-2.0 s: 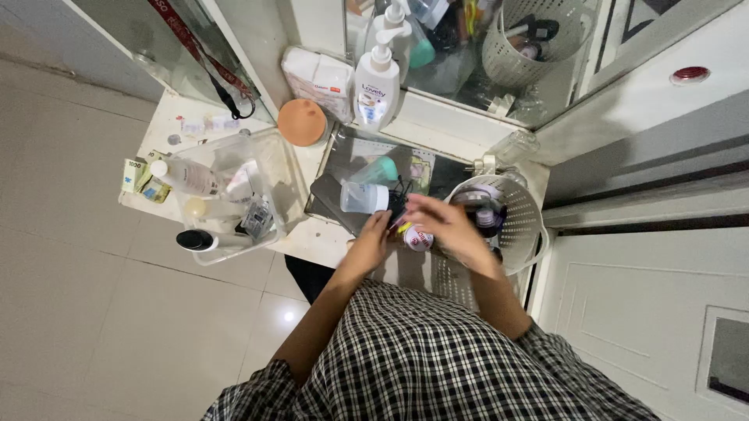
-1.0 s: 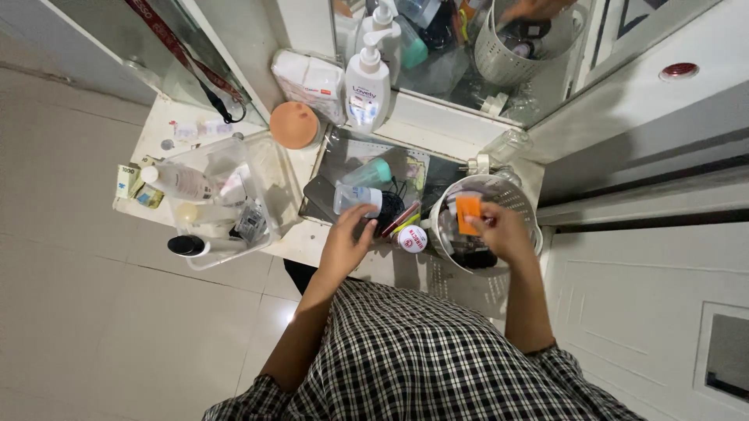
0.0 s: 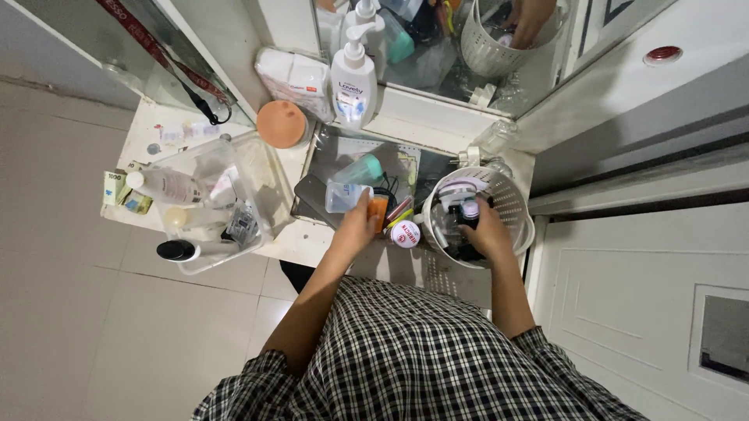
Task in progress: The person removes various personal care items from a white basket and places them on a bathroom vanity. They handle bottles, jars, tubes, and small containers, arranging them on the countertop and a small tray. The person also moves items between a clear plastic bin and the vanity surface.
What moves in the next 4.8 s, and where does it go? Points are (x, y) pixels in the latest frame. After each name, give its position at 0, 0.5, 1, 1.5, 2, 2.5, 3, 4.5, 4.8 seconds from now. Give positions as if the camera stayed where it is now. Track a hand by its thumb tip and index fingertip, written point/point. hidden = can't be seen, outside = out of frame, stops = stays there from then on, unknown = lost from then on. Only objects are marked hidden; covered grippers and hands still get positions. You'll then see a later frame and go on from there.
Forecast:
small dark bottle with pink cap: (468, 212) (479, 201) (409, 178) (408, 187) stops
dark jar with plain white lid: hidden hidden hidden hidden (455, 197) (410, 202) (378, 212) (385, 209) (385, 209)
small clear bottle with black cap: hidden hidden hidden hidden hidden hidden hidden (455, 200) (400, 176)
left hand: (377, 219)/(368, 191) (379, 213)/(375, 191) (377, 211)/(376, 197) (367, 216)/(365, 203) (366, 216)/(365, 202) (375, 217)/(367, 195) (378, 215)/(369, 195) (336, 181)/(301, 160) (361, 184)/(328, 159)
right hand: (460, 224)/(479, 200) (471, 209)/(495, 188) (410, 191)/(413, 169) (420, 166)/(419, 156) (458, 204)/(456, 188) (416, 204)/(419, 188) (472, 199)/(474, 188) (464, 205)/(481, 187) (415, 183)/(435, 163)

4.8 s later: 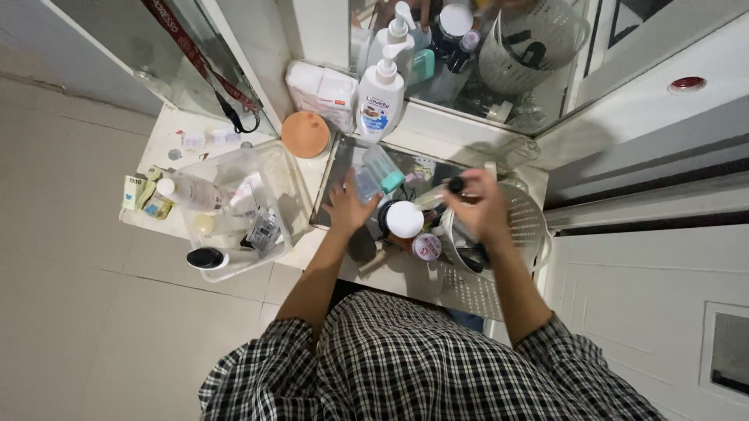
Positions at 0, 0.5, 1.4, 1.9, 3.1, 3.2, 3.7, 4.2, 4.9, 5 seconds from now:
small clear bottle with black cap: (442, 192) (375, 215) (351, 202) stops
dark gray phone: (362, 244) (362, 244) (362, 244) (351, 206) (336, 215) stops
blue jar with teal lid: (483, 223) (483, 223) (483, 223) (492, 221) (410, 209) (377, 209) (361, 212) (357, 209) (348, 198) (348, 198)
slim white tube: hidden hidden hidden hidden hidden hidden hidden (427, 208) (363, 215) (363, 213)
left hand: (382, 194)/(349, 168) (355, 202)/(344, 184) (354, 191)/(340, 177) (348, 229)/(321, 211) (421, 228)/(411, 202) (390, 223)/(374, 200) (368, 222)/(354, 203) (354, 226)/(342, 206) (323, 251)/(321, 232) (326, 250)/(324, 231)
right hand: (442, 195)/(462, 176) (371, 224)/(383, 206) (488, 210)/(487, 205) (497, 217)/(496, 209) (493, 194)/(494, 184) (483, 212)/(485, 196) (440, 231)/(442, 224) (433, 211)/(445, 191) (363, 221)/(365, 209) (364, 220)/(365, 207)

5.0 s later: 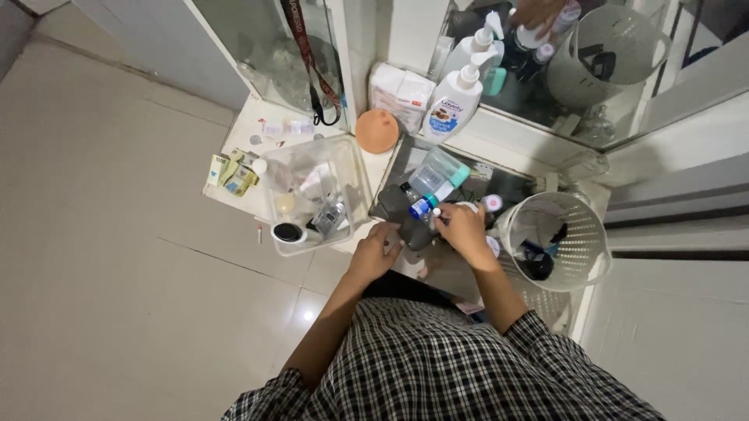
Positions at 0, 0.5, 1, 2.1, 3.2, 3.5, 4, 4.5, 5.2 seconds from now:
metal nail clipper: hidden hidden hidden (523, 235) hidden hidden (425, 254) stops
crumpled white tissue: (567, 215) (567, 215) (567, 215) (567, 215) (567, 215) (567, 215) (567, 215) (550, 225) (571, 231)
left hand: (401, 247)/(398, 228) (456, 240)/(448, 223) (478, 248)/(468, 232) (534, 253)/(535, 240) (467, 218)/(466, 190) (502, 225)/(514, 188) (498, 244)/(502, 207) (503, 253)/(500, 221) (535, 253)/(524, 218)
right hand: (436, 221)/(437, 208) (551, 226)/(549, 214) (542, 246)/(536, 229) (543, 245)/(542, 248) (556, 228)/(548, 217) (552, 235)/(543, 217) (546, 244)/(541, 219) (535, 248)/(519, 215) (578, 233)/(583, 215)

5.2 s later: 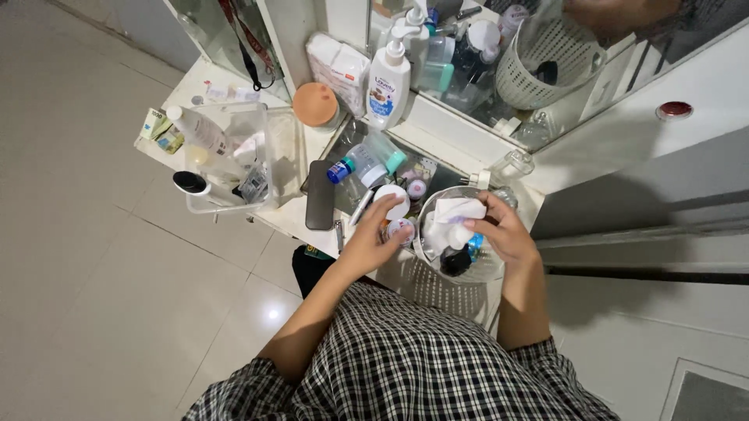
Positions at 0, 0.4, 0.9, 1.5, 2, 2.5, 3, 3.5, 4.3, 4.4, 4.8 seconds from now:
crumpled white tissue: (454, 221) (417, 205) (353, 200) (378, 192) (445, 215) (436, 230) (429, 242) stops
blue disposable razor: hidden (439, 236) (439, 236) (474, 208) (501, 186) (381, 199) (359, 212) (327, 227) stops
white bottle with black cap: (201, 186) (201, 186) (201, 186) (201, 186) (201, 186) (201, 186) (201, 186) (201, 186) (203, 196) (212, 188) (286, 176)
left hand: (411, 234)/(405, 200) (400, 210)/(401, 204) (343, 203)/(333, 196) (378, 194)/(372, 173) (435, 232)/(427, 193) (393, 220)/(394, 213) (367, 224)/(355, 201) (287, 206)/(285, 181) (171, 191)/(178, 178) (183, 191)/(188, 174) (257, 199)/(265, 175)
right hand: (464, 225)/(471, 209) (437, 212)/(449, 193) (448, 216)/(446, 206) (443, 242)/(448, 242) (490, 212)/(497, 202) (420, 214)/(420, 196) (412, 216)/(411, 208) (345, 199)/(348, 187) (195, 209)/(213, 205) (211, 205)/(221, 195) (308, 174)/(326, 157)

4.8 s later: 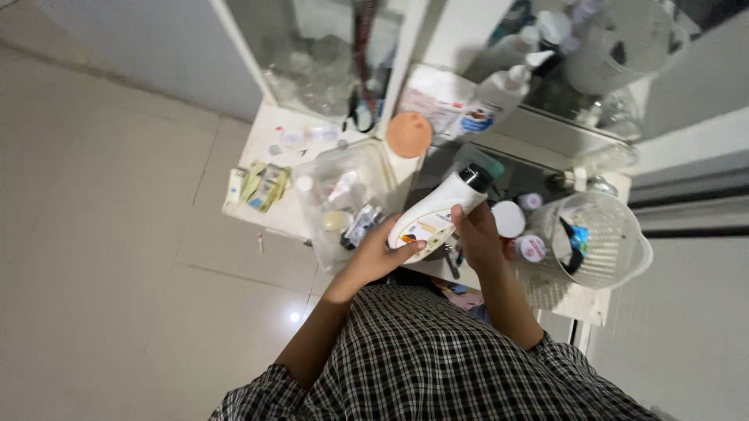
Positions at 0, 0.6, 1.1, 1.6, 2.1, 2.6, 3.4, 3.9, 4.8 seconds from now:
white bottle with black cap: (438, 215) (481, 210) (466, 220) (456, 218) stops
clear bottle with cream cap: (337, 220) (337, 220) (337, 220) (337, 220) (335, 219) (410, 194) (431, 169) (432, 176) (432, 176)
pale pink bottle with white cap: (312, 193) (312, 193) (312, 193) (312, 193) (312, 189) (316, 187) (401, 174) stops
silver foil sachet: (364, 222) (364, 222) (364, 222) (364, 222) (364, 222) (364, 222) (364, 222) (368, 230) (346, 203)
left hand: (421, 246)/(416, 218) (408, 210)/(402, 187) (380, 218)/(377, 200) (320, 209)/(280, 189) (321, 189)/(306, 172) (306, 200)/(287, 178) (409, 181)/(403, 155) (361, 222)/(355, 200) (358, 228)/(357, 213)
right hand: (453, 207)/(458, 184) (481, 209)/(505, 193) (457, 225)/(479, 210) (456, 221)/(497, 207) (327, 243)/(320, 208) (435, 200)/(458, 178) (427, 175)/(422, 153) (446, 180)/(444, 162) (403, 220)/(398, 212)

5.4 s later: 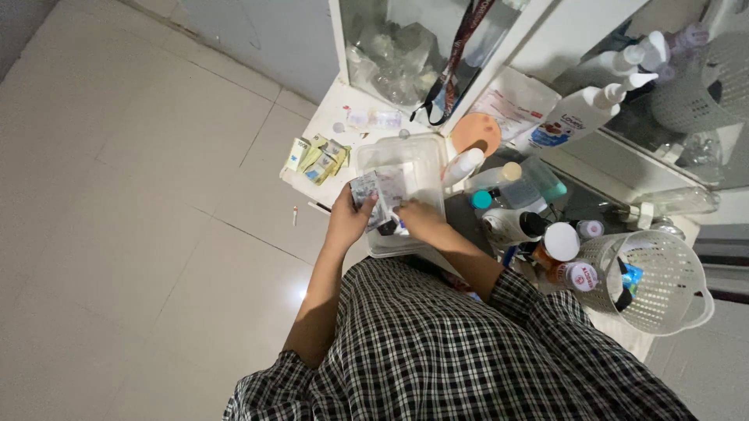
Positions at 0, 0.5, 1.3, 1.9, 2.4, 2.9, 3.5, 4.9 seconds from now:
silver foil sachet: (366, 194) (388, 193) (469, 232) (464, 218) stops
small white jar with blue label: (400, 222) (417, 200) (562, 217) (560, 234) (490, 258) (479, 247) stops
small white squeeze tube: hidden hidden hidden (417, 231) (417, 231) (417, 231) (416, 224) (531, 239)
left hand: (374, 195)/(365, 182) (411, 201)/(392, 182) (469, 231)/(469, 193) (477, 236)/(481, 203) (434, 220)/(436, 200) (402, 223)/(406, 210) (405, 226)/(405, 223) (511, 247)/(495, 225)
right hand: (406, 222)/(403, 218) (412, 215)/(410, 181) (556, 218)/(574, 203) (554, 232)/(567, 220) (484, 267)/(496, 244) (475, 259)/(472, 253) (487, 271)/(485, 264) (533, 234)/(536, 223)

